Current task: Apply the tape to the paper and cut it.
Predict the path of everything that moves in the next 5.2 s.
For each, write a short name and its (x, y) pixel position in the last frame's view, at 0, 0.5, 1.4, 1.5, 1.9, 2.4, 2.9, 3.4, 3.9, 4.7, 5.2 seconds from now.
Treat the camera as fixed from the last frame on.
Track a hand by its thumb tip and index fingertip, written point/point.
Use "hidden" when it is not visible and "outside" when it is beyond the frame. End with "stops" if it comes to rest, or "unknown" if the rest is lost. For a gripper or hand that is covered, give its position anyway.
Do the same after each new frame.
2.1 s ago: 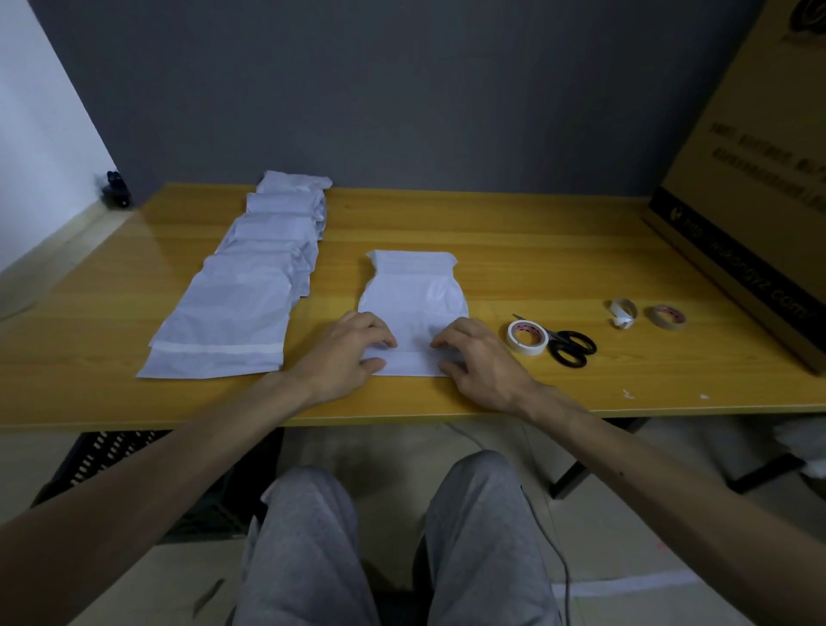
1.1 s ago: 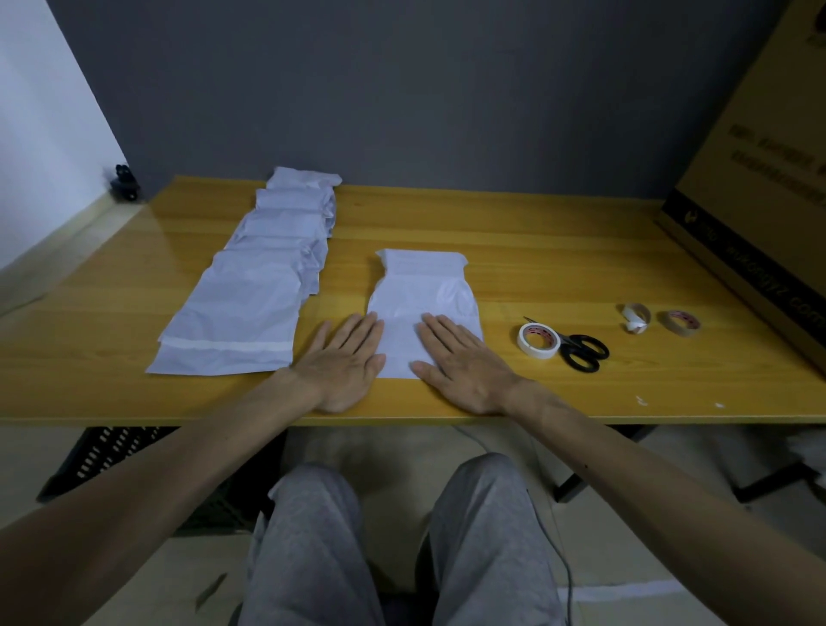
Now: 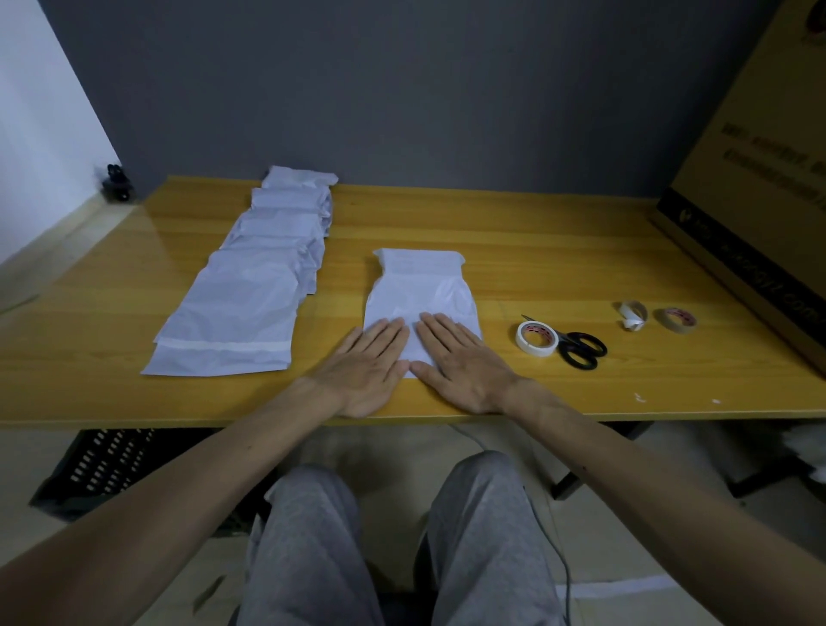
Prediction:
white tape roll: (537, 338) (537, 338) (537, 338) (537, 338) (544, 344) (507, 347) (482, 334) (472, 343) (471, 346) (469, 351) (463, 350)
left hand: (404, 358)/(406, 322) (404, 358)/(406, 324) (404, 358)/(407, 325) (404, 353)/(408, 325) (437, 347)/(444, 331) (457, 358)/(469, 335) (472, 336)/(482, 314) (467, 346)/(470, 337) (458, 347)/(465, 334) (451, 347)/(459, 338) (444, 347)/(450, 343)
right hand: (412, 361)/(419, 319) (465, 361)/(462, 321) (496, 356)/(498, 317) (521, 347)/(525, 314) (552, 359)/(537, 340) (510, 363)/(503, 355) (493, 342)/(485, 341) (477, 341)/(477, 350) (479, 341)/(471, 348) (462, 335)/(470, 355) (457, 345)/(462, 353)

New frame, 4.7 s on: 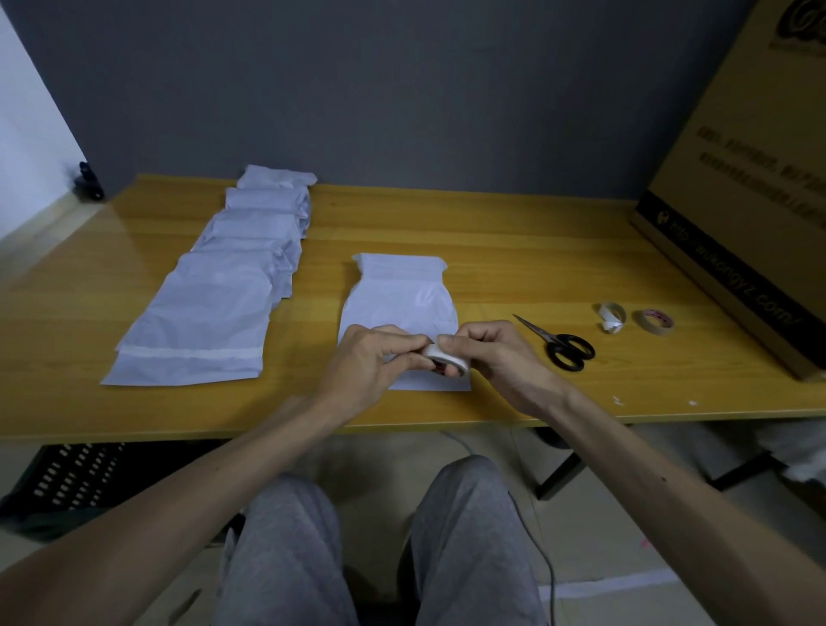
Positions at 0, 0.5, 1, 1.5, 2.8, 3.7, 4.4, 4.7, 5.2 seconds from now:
white tape roll: (444, 358) (438, 356) (427, 342) (430, 342) (422, 334) (435, 349) (410, 312) (401, 313) (371, 315)
left hand: (427, 353)/(435, 344) (420, 353)/(426, 349) (420, 356)/(415, 323) (413, 322)/(408, 341) (401, 322)/(402, 340) (400, 335)/(398, 352) (384, 299)/(391, 335) (383, 324)/(384, 332) (352, 327)/(343, 337)
right hand: (438, 340)/(446, 361) (433, 351)/(438, 359) (436, 345)/(429, 347) (428, 346)/(419, 337) (423, 343)/(414, 332) (440, 351)/(430, 357) (418, 330)/(414, 321) (411, 324)/(409, 326) (384, 318)/(387, 296)

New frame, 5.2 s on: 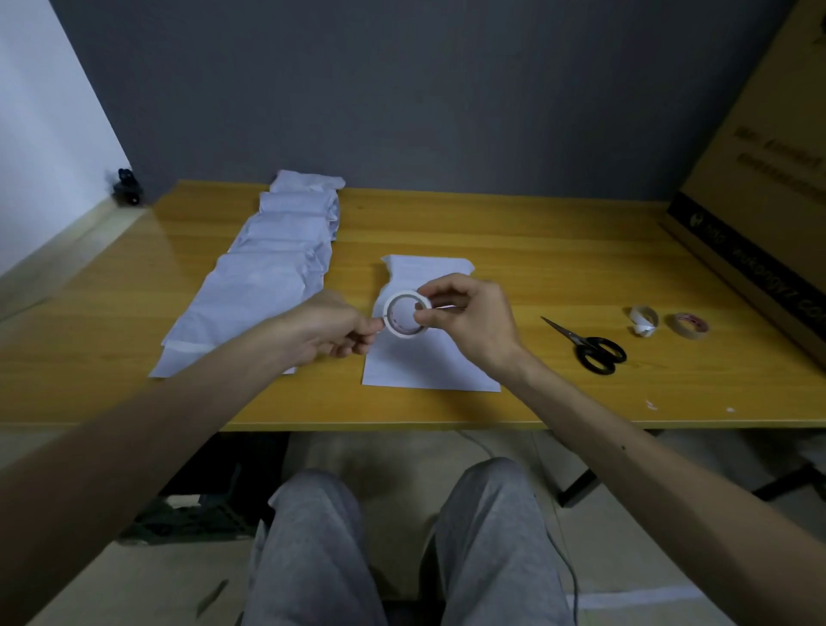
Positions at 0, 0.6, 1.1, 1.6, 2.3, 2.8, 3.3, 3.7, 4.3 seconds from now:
white tape roll: (407, 314) (390, 344) (386, 345) (384, 345) (388, 346) (419, 349) (445, 350) (438, 354) (437, 356)
left hand: (385, 326)/(376, 336) (369, 355)/(361, 361) (372, 352)/(350, 351) (358, 360)/(363, 355) (374, 383)/(384, 347) (374, 365)/(367, 364) (373, 365)/(364, 370) (374, 363)/(375, 343) (372, 372)/(395, 345)
right hand: (417, 317)/(421, 296) (404, 341)/(397, 329) (396, 339)/(389, 331) (388, 338)/(386, 330) (393, 340)/(388, 329) (440, 341)/(425, 343) (455, 329)/(424, 339) (434, 339)/(413, 336) (432, 352)/(417, 352)

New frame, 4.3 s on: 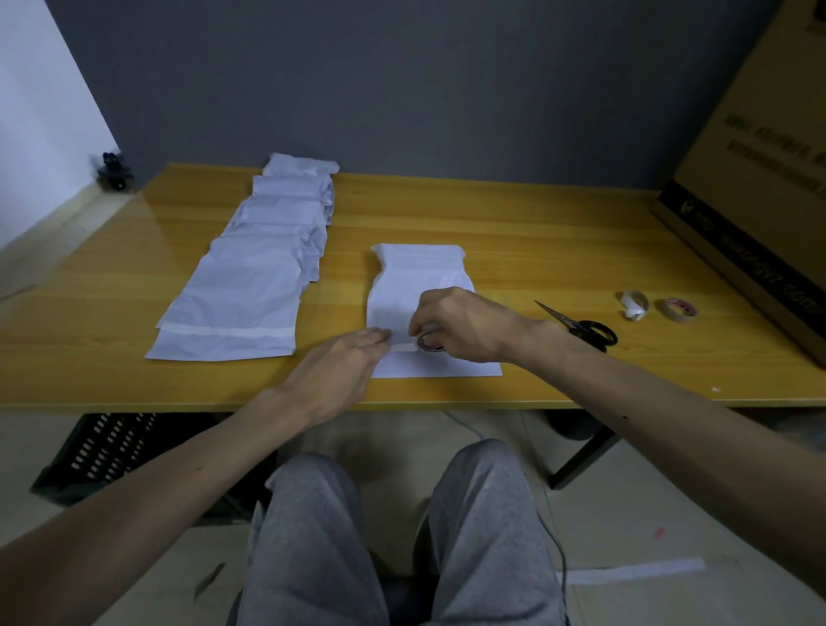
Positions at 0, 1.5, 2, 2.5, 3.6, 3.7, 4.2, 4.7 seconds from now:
white tape roll: (434, 338) (414, 335) (440, 339) (467, 346) (451, 342) stops
left hand: (369, 354)/(392, 328) (407, 382)/(399, 329) (404, 382)/(397, 331) (407, 381)/(398, 331) (412, 378)/(412, 335) (418, 372)/(412, 335) (443, 376)/(435, 334) (446, 375)/(441, 329)
right hand: (428, 334)/(414, 334) (427, 333)/(413, 322) (456, 336)/(431, 328) (491, 341)/(453, 340) (459, 334)/(440, 333) (458, 335)/(435, 331) (459, 336)/(450, 326) (461, 340)/(451, 319)

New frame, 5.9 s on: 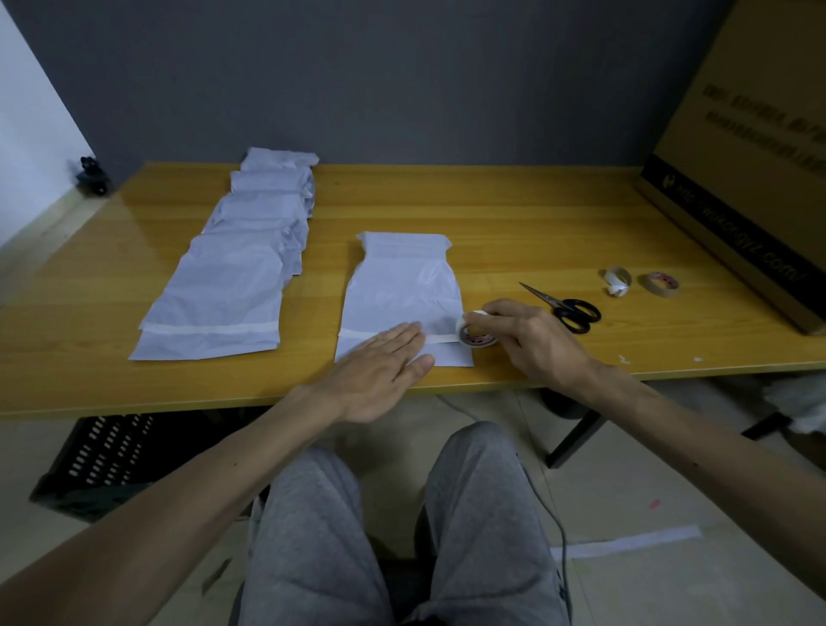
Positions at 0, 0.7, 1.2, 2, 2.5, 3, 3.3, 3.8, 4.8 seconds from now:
left hand: (431, 360)/(427, 330) (432, 361)/(428, 330) (435, 362)/(424, 328) (459, 365)/(451, 330) (461, 364)/(458, 330) (456, 366)/(456, 332) (456, 366)/(457, 332) (475, 368)/(460, 345) (476, 364)/(477, 329)
right hand: (500, 326)/(469, 317) (506, 320)/(470, 328) (507, 327)/(464, 328) (493, 322)/(480, 312) (499, 323)/(471, 316) (508, 324)/(471, 317) (512, 323)/(475, 317) (509, 321)/(479, 312) (505, 319)/(490, 313)

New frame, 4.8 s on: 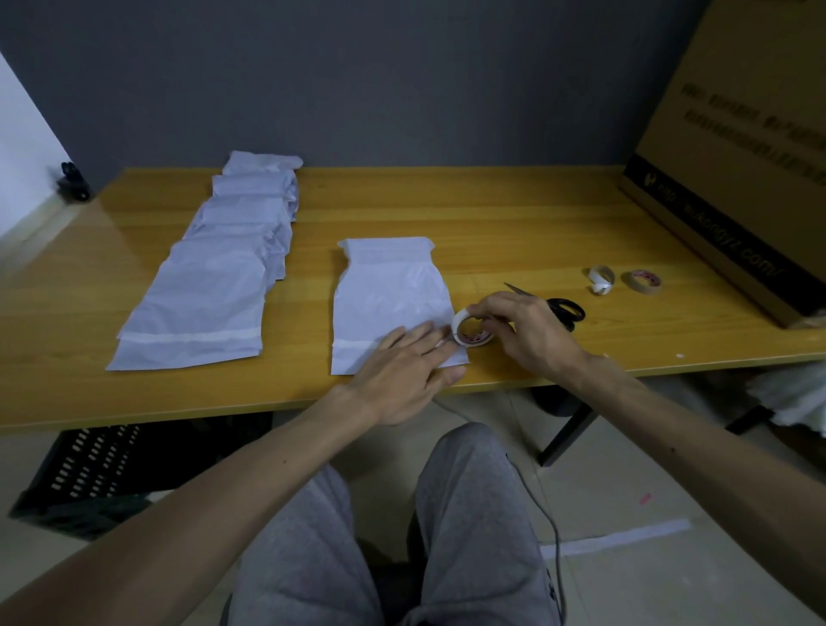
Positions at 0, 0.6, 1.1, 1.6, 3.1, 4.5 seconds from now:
white tape roll: (472, 328) (472, 325) (470, 298) (467, 285) (470, 277) (465, 271)
black-handled scissors: (551, 307) (551, 307) (543, 300) (545, 312) (535, 315) (521, 306)
left hand: (460, 366)/(461, 330) (463, 329)/(463, 309) (458, 296)/(452, 310) (461, 279)/(459, 279) (466, 263)/(461, 266) (457, 258)/(447, 274)
right hand: (489, 321)/(474, 314) (484, 317)/(471, 297) (534, 299)/(528, 294) (549, 319)/(570, 324) (535, 323)/(563, 327) (509, 312)/(549, 313)

